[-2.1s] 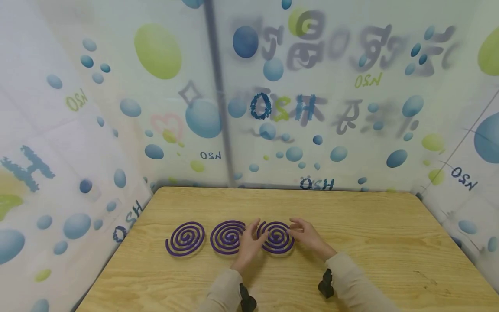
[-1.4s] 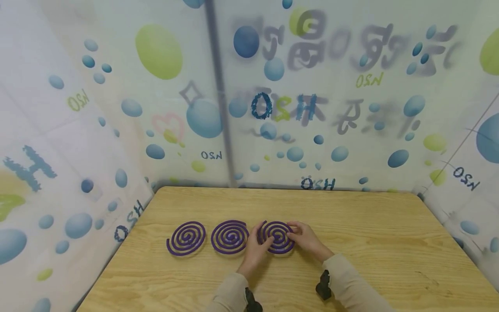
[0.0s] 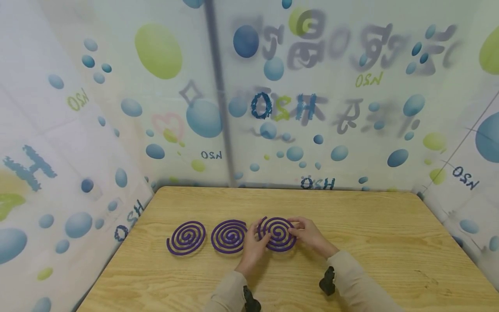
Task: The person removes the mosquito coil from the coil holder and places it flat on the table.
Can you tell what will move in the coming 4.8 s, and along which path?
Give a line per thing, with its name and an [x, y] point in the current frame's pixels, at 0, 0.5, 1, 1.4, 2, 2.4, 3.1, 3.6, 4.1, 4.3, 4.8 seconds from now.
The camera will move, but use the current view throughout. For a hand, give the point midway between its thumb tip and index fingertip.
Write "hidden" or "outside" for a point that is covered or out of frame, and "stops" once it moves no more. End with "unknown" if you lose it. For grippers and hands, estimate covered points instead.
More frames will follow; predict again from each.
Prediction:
purple spiral mosquito coil: [278, 234] [278, 229] [277, 220] [277, 214] [276, 213] [276, 213] [277, 217] stops
left hand: [262, 226] [259, 222] [259, 218] [259, 212] [259, 211] [259, 213] [261, 219] [264, 220] [261, 220] [263, 217] [263, 215]
right hand: [284, 225] [285, 219] [285, 210] [284, 205] [285, 207] [286, 211] [287, 216] [288, 216] [288, 216] [289, 215] [290, 212]

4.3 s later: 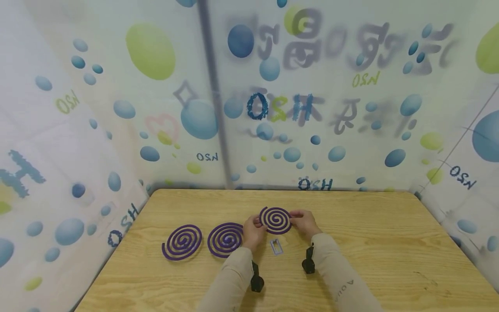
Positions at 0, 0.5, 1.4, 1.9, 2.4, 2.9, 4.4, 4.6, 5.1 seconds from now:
purple spiral mosquito coil: [227, 239] [227, 239] [227, 239] [227, 239] [227, 239] [227, 239] [238, 243] stops
left hand: [260, 220] [260, 217] [242, 218] [220, 220] [211, 225] [212, 228] [222, 238] stops
right hand: [286, 217] [288, 213] [265, 216] [250, 225] [242, 232] [242, 235] [248, 237] stops

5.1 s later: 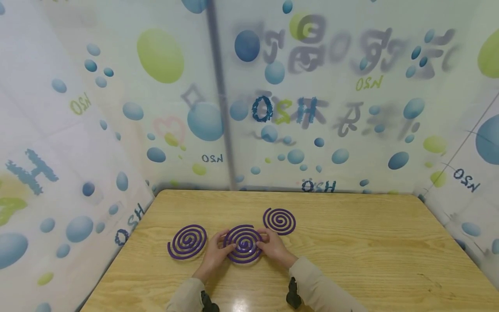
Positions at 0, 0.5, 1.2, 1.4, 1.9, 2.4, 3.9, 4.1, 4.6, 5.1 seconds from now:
purple spiral mosquito coil: [243, 244] [243, 243] [242, 235] [242, 231] [242, 223] stops
left hand: [228, 238] [228, 237] [226, 229] [225, 224] [225, 217] [226, 218] [227, 223] stops
right hand: [253, 239] [253, 239] [254, 229] [255, 225] [256, 217] stops

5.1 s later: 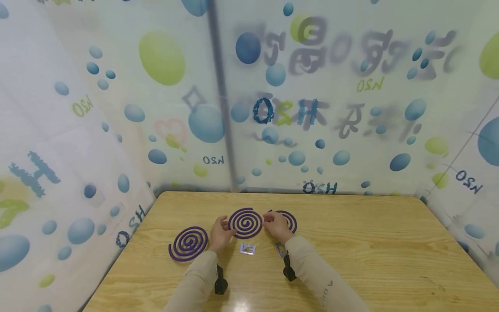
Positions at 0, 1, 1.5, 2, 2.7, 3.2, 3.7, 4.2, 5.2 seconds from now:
purple spiral mosquito coil: [189, 243] [189, 243] [189, 243] [189, 243] [189, 243] [190, 243] [193, 244] [201, 245] [212, 245]
left hand: [227, 224] [228, 224] [211, 225] [189, 225] [168, 233] [170, 238] [176, 240] [184, 241] [197, 240]
right hand: [260, 220] [248, 227] [236, 233] [220, 240] [207, 241] [204, 242] [204, 240] [211, 243] [222, 245]

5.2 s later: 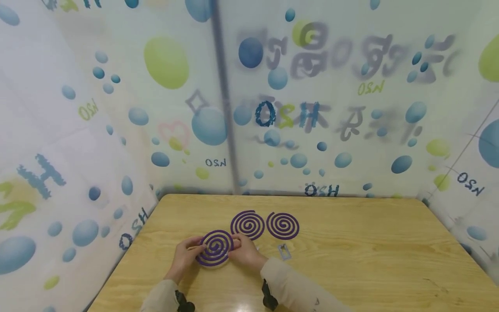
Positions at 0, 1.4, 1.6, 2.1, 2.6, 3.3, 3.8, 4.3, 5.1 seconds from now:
purple spiral mosquito coil: [215, 247] [217, 250] [217, 250] [217, 249] [218, 245] [239, 242] [263, 239] [285, 232] [313, 225]
left hand: [200, 242] [203, 243] [202, 243] [202, 242] [203, 238] [224, 234] [245, 233] [267, 228] [290, 227]
right hand: [225, 247] [226, 244] [226, 244] [226, 245] [229, 239] [251, 235] [274, 232] [298, 224] [325, 217]

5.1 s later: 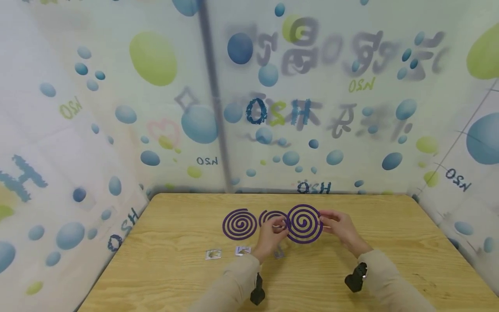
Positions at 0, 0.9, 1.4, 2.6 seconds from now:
purple spiral mosquito coil: [304, 224] [315, 221] stops
left hand: [282, 225] [293, 228] [297, 229] [300, 231]
right hand: [317, 215] [327, 215] [330, 216] [328, 223]

